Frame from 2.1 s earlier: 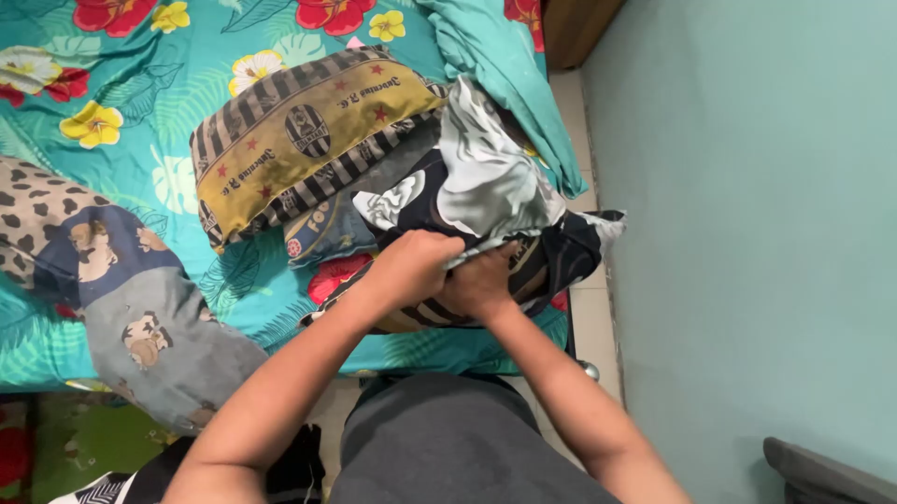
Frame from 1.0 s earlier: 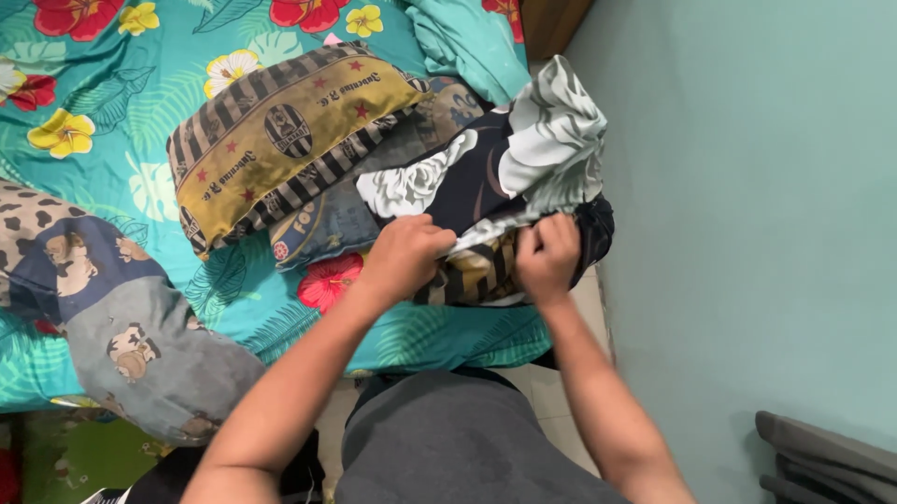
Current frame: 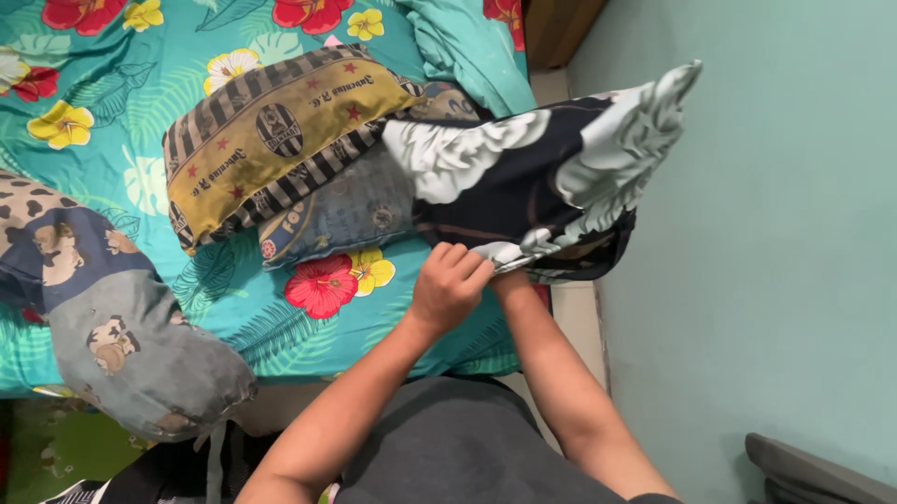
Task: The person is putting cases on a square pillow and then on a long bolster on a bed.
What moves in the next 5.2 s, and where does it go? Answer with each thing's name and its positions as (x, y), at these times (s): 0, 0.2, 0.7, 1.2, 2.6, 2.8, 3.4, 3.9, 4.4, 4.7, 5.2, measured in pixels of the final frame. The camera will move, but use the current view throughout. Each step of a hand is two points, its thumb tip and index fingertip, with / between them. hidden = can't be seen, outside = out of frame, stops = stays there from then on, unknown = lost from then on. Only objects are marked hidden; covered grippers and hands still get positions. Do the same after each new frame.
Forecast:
black floral pillowcase: (533, 179) (515, 178) (524, 180) (500, 190) (388, 227) (390, 231) (393, 238) (380, 228) (382, 229) (380, 231) (387, 239)
yellow and black striped pillow: (568, 258) (564, 253) (519, 260) (467, 267) hidden hidden hidden hidden hidden hidden hidden
left hand: (482, 276)/(482, 272) (491, 267)/(489, 267) (494, 284)/(497, 279) (390, 225)/(377, 236) (338, 235)/(336, 228) (320, 251)/(320, 243) (314, 263)/(309, 254) (301, 239)/(297, 234) (330, 266)/(326, 263) (317, 260)/(316, 253) (291, 265)/(283, 265)
right hand: (464, 256)/(480, 233) (480, 265)/(494, 242) (449, 236)/(458, 211) (500, 233)/(531, 202) (479, 185)/(472, 165) (487, 205)/(483, 189) (488, 226)/(485, 214) (447, 225)/(458, 208) (464, 204)/(471, 201) (478, 219)/(482, 211) (496, 233)/(498, 229)

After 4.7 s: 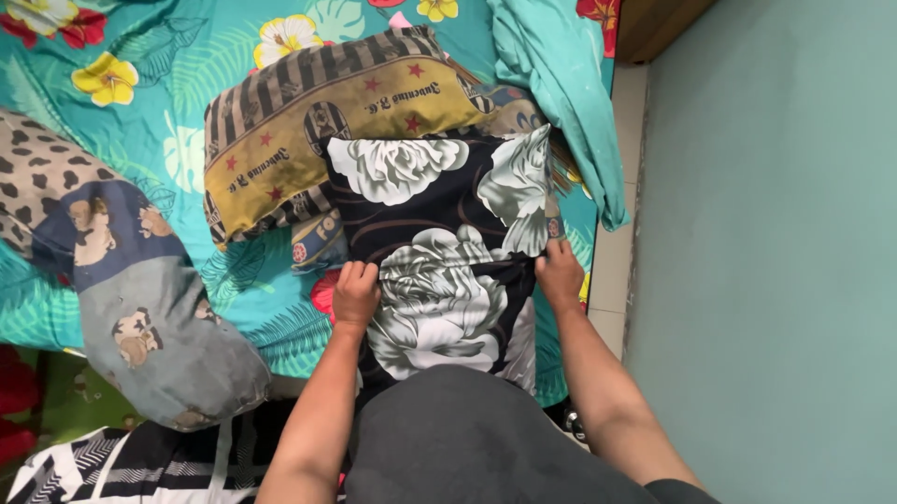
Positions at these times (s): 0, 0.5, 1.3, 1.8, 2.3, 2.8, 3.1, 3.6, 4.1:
black floral pillowcase: (442, 260) (444, 262) (445, 265) (440, 225) (434, 269) (439, 286) (441, 269) (447, 270) (451, 281)
left hand: (371, 280)/(372, 275) (343, 276)/(336, 275) (369, 252)/(370, 242) (284, 261)/(296, 241) (364, 371)/(362, 356) (440, 378)/(431, 358) (418, 379)/(420, 371) (401, 422)/(382, 419) (403, 427)/(397, 434)
right hand: (544, 257)/(550, 249) (557, 267)/(560, 262) (533, 240)/(530, 244) (604, 247)/(591, 220) (534, 331)/(528, 331) (459, 356)/(463, 339) (475, 370)/(482, 355) (543, 388)/(552, 383) (553, 392)/(559, 392)

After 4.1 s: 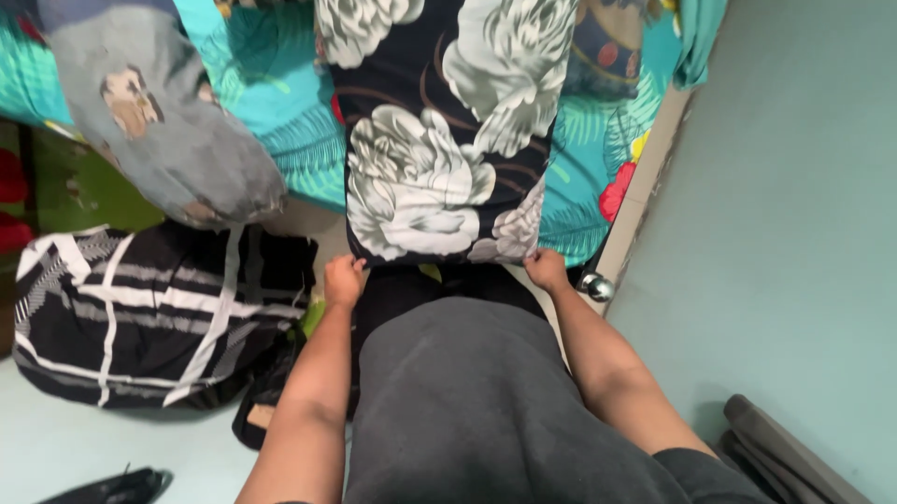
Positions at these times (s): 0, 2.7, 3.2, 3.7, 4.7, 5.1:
black floral pillowcase: (443, 112) hidden (441, 154) (454, 131) (386, 316) (278, 341)

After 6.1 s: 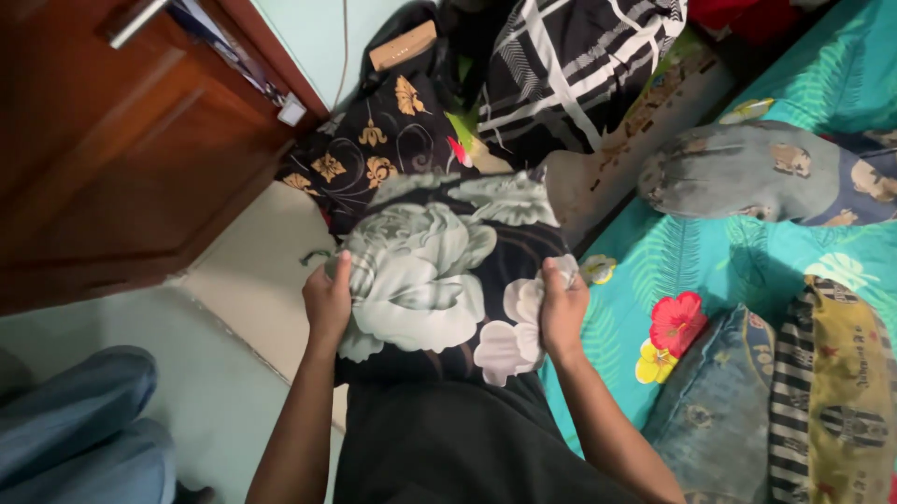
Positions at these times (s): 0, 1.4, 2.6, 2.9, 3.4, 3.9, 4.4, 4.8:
black floral pillowcase: (446, 273) (427, 160) stops
left hand: (345, 252)/(347, 268) (383, 310)/(385, 306) (617, 266)/(615, 267) (649, 216)/(647, 217) (677, 119)/(675, 124) (675, 101)/(671, 106) (660, 105)/(657, 109) (692, 58)/(690, 61)
right hand: (551, 262)/(546, 277) (419, 314)/(418, 308) (654, 330)/(652, 324) (662, 284)/(658, 280) (666, 145)/(661, 143) (660, 151)/(654, 150) (672, 131)/(667, 128) (707, 84)/(699, 84)

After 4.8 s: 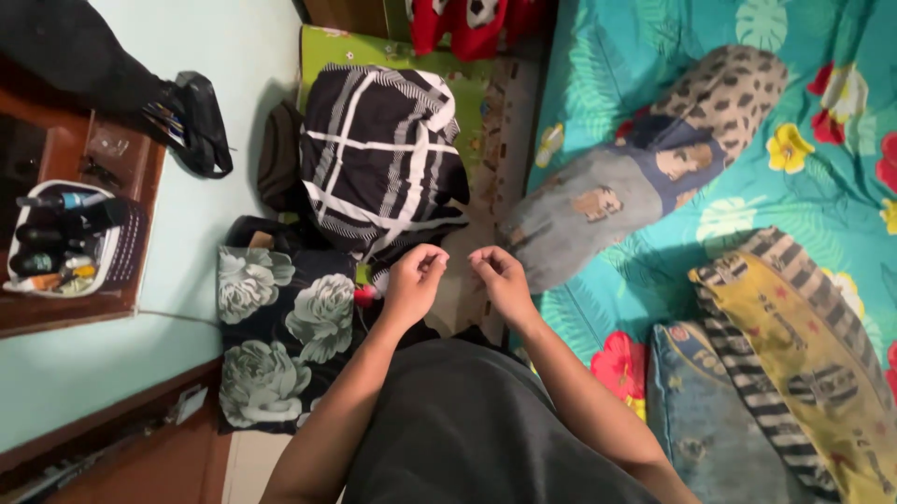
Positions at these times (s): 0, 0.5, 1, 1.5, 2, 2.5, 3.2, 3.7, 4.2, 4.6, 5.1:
black and white plaid cloth: (378, 157) (378, 157) (378, 157) (415, 125) (430, 109) (445, 111) (462, 73) (360, 46) stops
light grey checked case: hidden hidden hidden hidden (388, 96) (388, 96) (383, 29) (422, 19) (434, 105) (422, 93) (432, 76)
crumpled light grey checked cloth: hidden hidden hidden hidden hidden hidden (335, 51) outside (431, 33) (488, 69) (407, 90)
left hand: (443, 258)/(445, 258) (466, 172)/(464, 174) (437, 124)/(434, 125) (393, 113)/(347, 108) (458, 150)/(449, 153) (405, 149)/(357, 150) (396, 54)/(382, 47) (445, 27)/(429, 13) (368, 85)/(333, 76) (313, 67)/(303, 45) (275, 52)/(274, 38)
right hand: (478, 260)/(472, 260) (506, 190)/(502, 194) (482, 141)/(477, 142) (456, 132)/(454, 129) (451, 113)/(468, 114) (474, 131)/(483, 133) (483, 100)/(487, 103) (471, 45)/(455, 50) (509, 38)/(496, 47) (527, 53)/(523, 37) (529, 61)/(552, 35)

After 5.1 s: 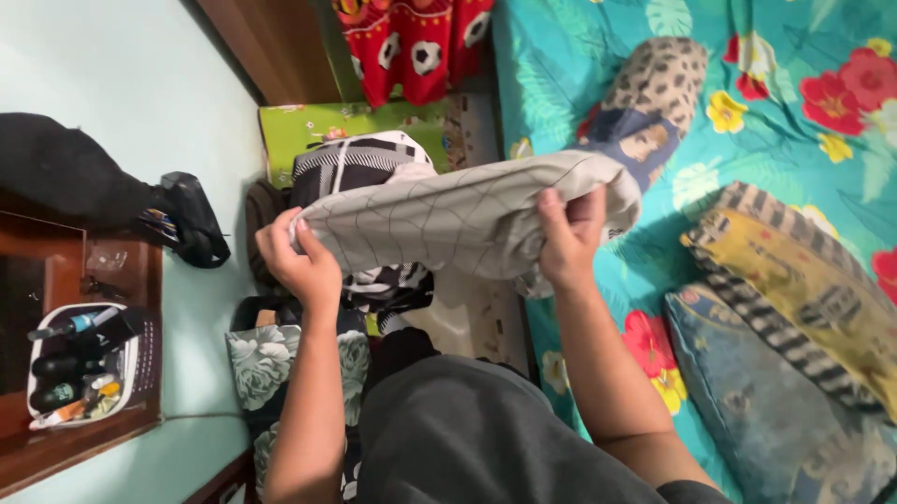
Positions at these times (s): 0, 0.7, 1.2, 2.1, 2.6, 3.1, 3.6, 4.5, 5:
light grey checked case: (455, 217) (551, 304) (597, 357) (601, 382) (612, 301) (642, 273) (648, 250) (601, 366) (738, 391)
left hand: (301, 222)/(298, 211) (533, 359)/(524, 297) (529, 318)/(570, 324) (565, 335)/(576, 313) (578, 241)/(598, 234) (602, 176)/(620, 177) (645, 127)/(657, 122) (628, 320)/(627, 326) (707, 274)/(715, 294)
right hand: (548, 195)/(564, 170) (552, 320)/(585, 287) (614, 375)/(702, 355) (671, 382)/(639, 345) (685, 353)/(689, 351) (700, 379)/(712, 367) (683, 390)/(672, 385) (653, 426)/(656, 422) outside

